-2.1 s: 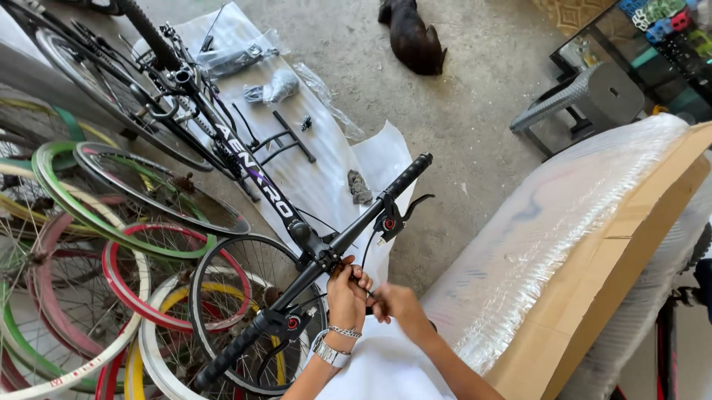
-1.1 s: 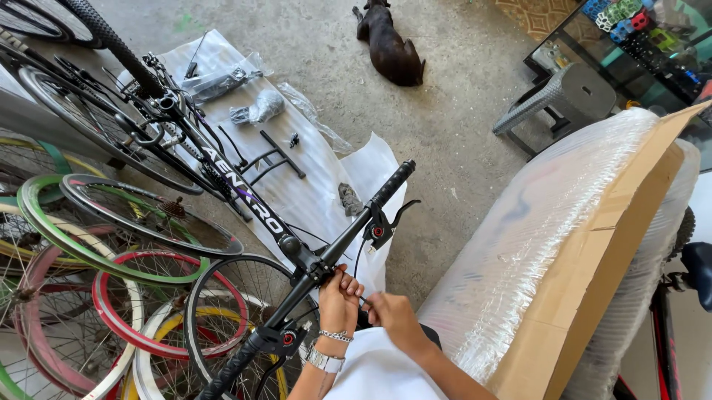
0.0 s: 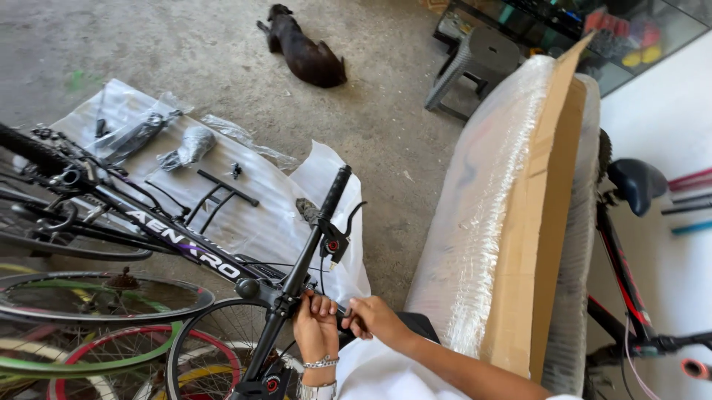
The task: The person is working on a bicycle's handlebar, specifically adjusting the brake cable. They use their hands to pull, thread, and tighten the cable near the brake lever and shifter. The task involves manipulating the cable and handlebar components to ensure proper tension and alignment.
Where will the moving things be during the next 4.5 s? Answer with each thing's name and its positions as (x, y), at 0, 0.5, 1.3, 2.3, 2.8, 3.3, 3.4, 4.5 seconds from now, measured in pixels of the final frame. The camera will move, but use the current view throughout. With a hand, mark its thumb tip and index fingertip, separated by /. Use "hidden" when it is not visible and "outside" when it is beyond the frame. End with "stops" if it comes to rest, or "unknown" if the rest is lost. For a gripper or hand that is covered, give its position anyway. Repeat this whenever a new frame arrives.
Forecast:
right hand: (347, 306)/(347, 325) (340, 319)/(350, 334) (349, 329)/(347, 325) (344, 324)/(348, 318) (348, 323)/(345, 322) (347, 317)/(349, 329) (348, 311)/(356, 332) (332, 319)/(329, 306)

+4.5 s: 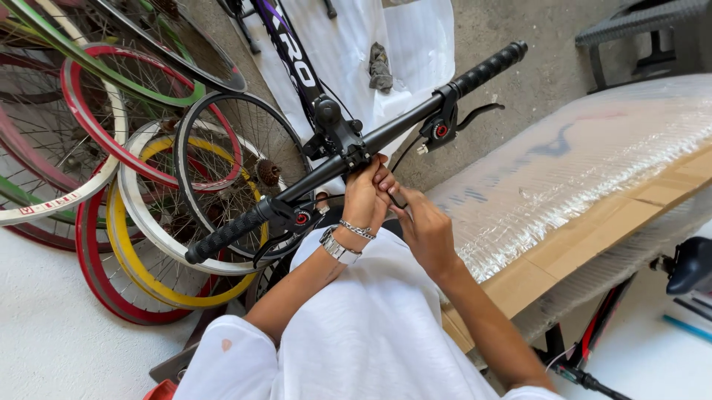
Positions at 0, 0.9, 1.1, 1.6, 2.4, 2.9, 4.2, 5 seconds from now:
left hand: (379, 158)/(385, 159) (379, 172)/(387, 160) (382, 171)/(386, 163) (383, 170)/(382, 165) (383, 159)/(399, 162) stops
right hand: (389, 203)/(395, 189) (389, 203)/(383, 222) (375, 234)/(395, 208) (410, 196)/(392, 222) (392, 211)/(398, 213) (391, 212)/(398, 217) (403, 209)/(397, 231) (397, 215)/(406, 203)

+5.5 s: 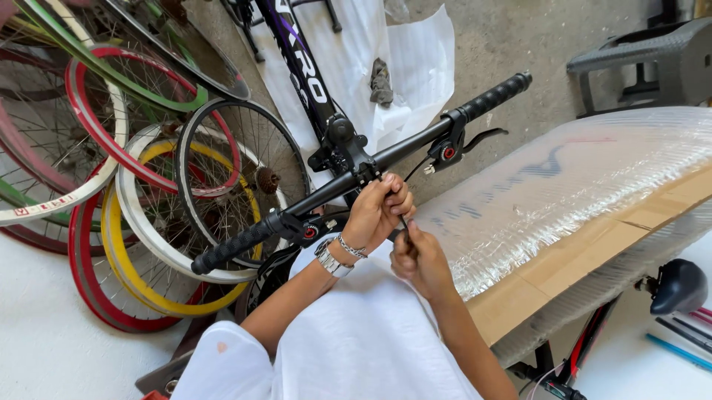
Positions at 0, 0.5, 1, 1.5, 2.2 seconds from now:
metal Allen key: (402, 220) (406, 215) (405, 208) (396, 205) (391, 201)
left hand: (394, 173)/(397, 184) (394, 173)/(397, 183) (394, 173)/(398, 183) (395, 176)/(401, 194) (364, 221)/(385, 218)
right hand: (414, 221)/(410, 244) (429, 213)/(407, 231) (402, 218)/(403, 222) (407, 206)/(403, 236) (398, 207)/(393, 189)

